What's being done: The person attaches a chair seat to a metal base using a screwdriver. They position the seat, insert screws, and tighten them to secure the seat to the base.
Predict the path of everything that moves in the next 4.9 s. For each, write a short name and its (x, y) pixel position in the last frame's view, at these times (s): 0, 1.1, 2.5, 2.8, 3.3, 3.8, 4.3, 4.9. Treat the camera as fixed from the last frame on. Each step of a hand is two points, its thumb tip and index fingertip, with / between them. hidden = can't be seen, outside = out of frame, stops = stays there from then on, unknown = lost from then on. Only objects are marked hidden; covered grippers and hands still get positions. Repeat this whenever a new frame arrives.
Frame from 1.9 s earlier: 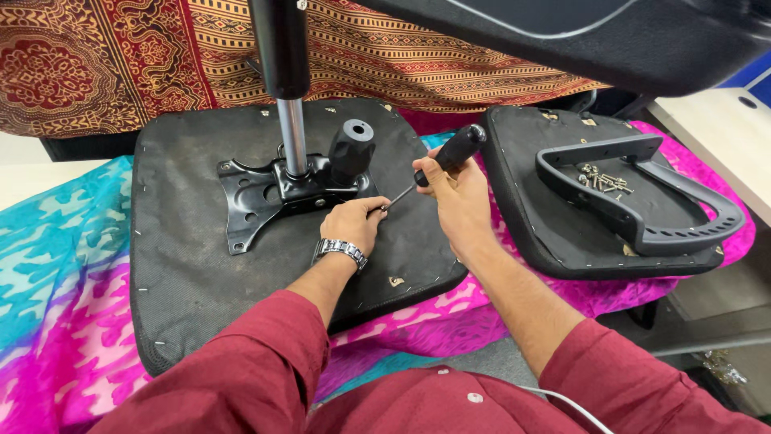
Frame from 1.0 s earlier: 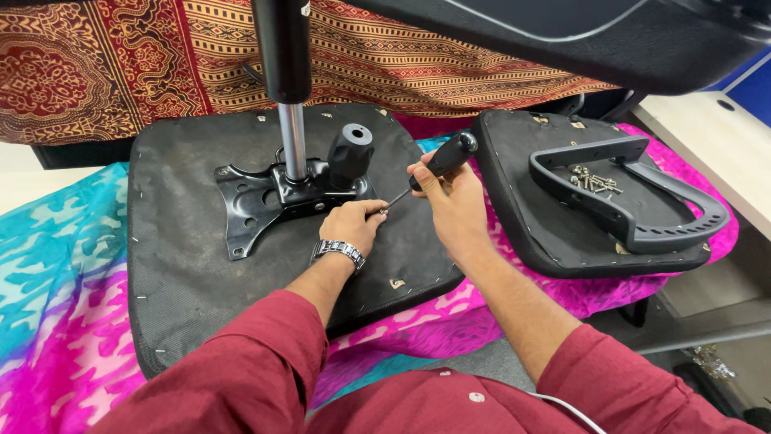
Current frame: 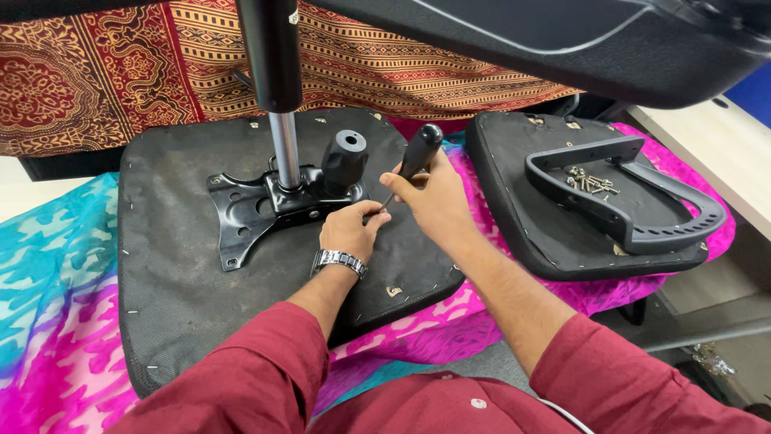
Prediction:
left hand: (387, 215)/(381, 211) (387, 215)/(385, 212) (390, 211)/(390, 206) (392, 207)/(391, 205) (394, 206)/(390, 203) (395, 201)/(392, 200) (394, 202)/(394, 200) (394, 205)/(392, 207)
right hand: (392, 182)/(408, 168) (390, 179)/(398, 161) (391, 182)/(390, 171) (396, 183)/(395, 163) (390, 184)/(398, 173) (386, 185)/(381, 179) (393, 181)/(399, 163) (386, 187)/(386, 181)

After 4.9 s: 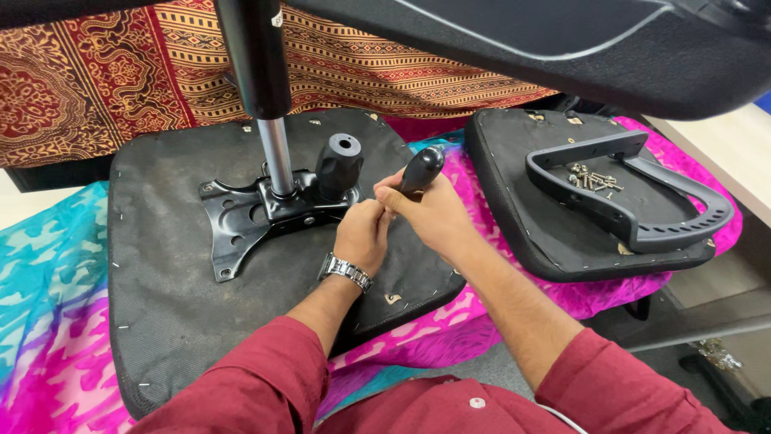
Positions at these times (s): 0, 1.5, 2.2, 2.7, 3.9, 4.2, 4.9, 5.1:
black-handled screwdriver: (416, 176) (412, 171) (411, 170) (413, 170) (404, 165) (415, 167) (411, 163) (419, 163)
right hand: (381, 194)/(381, 188) (383, 191)/(388, 180) (386, 198)/(390, 173) (387, 193)/(385, 172) (385, 191)/(392, 171) (382, 193)/(380, 181) (386, 192)/(386, 173) (390, 186)/(394, 169)

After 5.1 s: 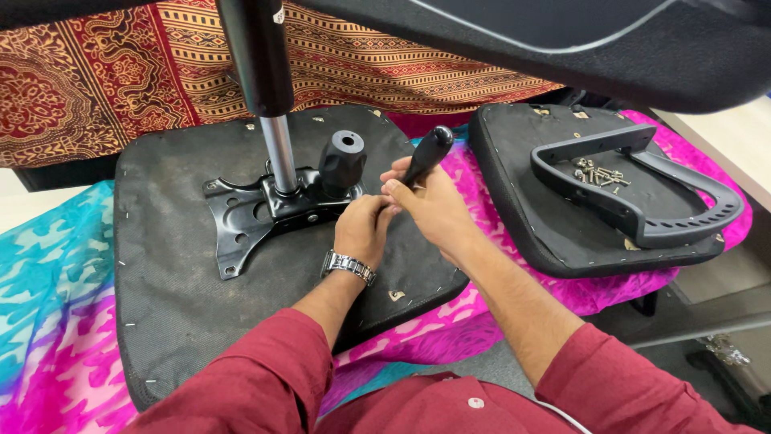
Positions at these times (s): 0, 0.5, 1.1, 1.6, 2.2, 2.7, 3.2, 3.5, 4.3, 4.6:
black-handled screwdriver: (422, 160) (417, 167) (410, 171) (403, 163) (414, 168) (414, 163) (413, 162) (422, 170) (418, 170) (414, 163)
right hand: (392, 184)/(396, 166) (383, 190)/(386, 185) (378, 188)/(378, 184) (386, 194)/(382, 176) (385, 193)/(382, 177) (388, 185)/(399, 168) (386, 191)/(386, 178) (385, 193)/(382, 183) (389, 190)/(400, 186) (392, 188)/(403, 176)

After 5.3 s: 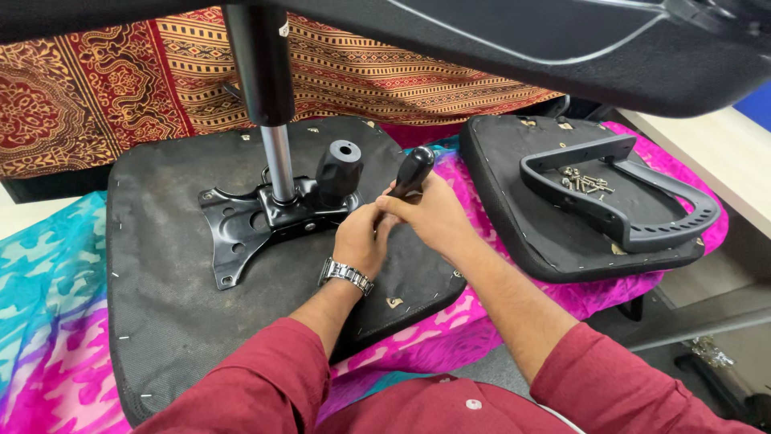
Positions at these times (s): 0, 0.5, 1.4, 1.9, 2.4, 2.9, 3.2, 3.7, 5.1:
black-handled screwdriver: (408, 177) (398, 179) (416, 188) (417, 192) (429, 201) (418, 194) (419, 201) (433, 205) (393, 171)
right hand: (386, 201)/(394, 189) (386, 211)/(380, 187) (392, 212)/(396, 196) (391, 216)/(392, 204) (401, 218)/(408, 205) (391, 218)/(392, 207) (397, 227)/(395, 209) (409, 223)/(420, 215) (385, 200)/(383, 170)

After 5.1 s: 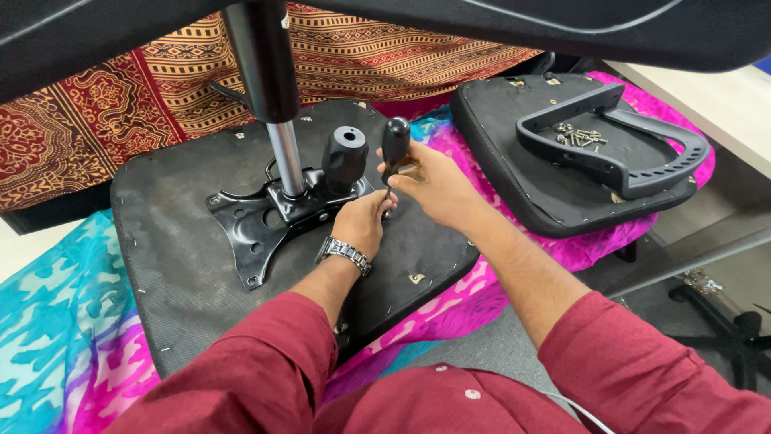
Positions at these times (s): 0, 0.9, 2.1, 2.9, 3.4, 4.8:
black-handled screwdriver: (394, 151) (408, 150) (406, 159) (397, 150) (395, 150) (411, 165)
right hand: (390, 181)/(383, 151) (396, 188)/(395, 159) (391, 195)/(402, 180) (393, 180)/(384, 160) (388, 180)/(393, 159) (394, 196)/(395, 185)

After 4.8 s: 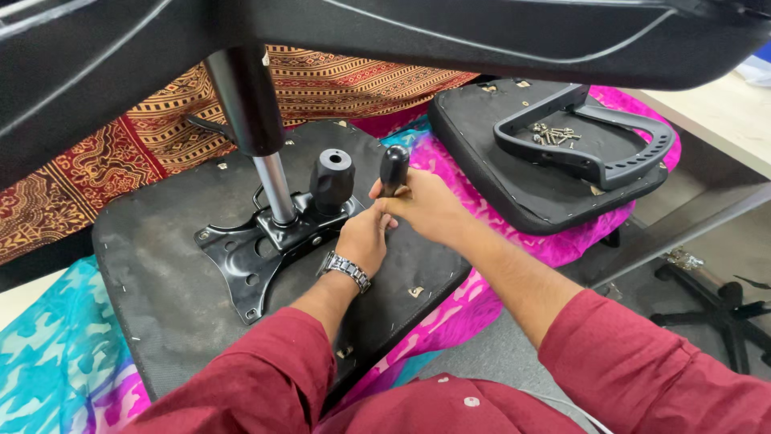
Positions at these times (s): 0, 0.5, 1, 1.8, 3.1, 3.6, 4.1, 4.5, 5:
right hand: (379, 207)/(379, 196) (385, 200)/(397, 184) (380, 203)/(391, 187) (380, 204)/(381, 180) (380, 202)/(393, 185) (375, 204)/(373, 191) (381, 198)/(400, 178) (379, 203)/(395, 184) (376, 212)/(374, 188)

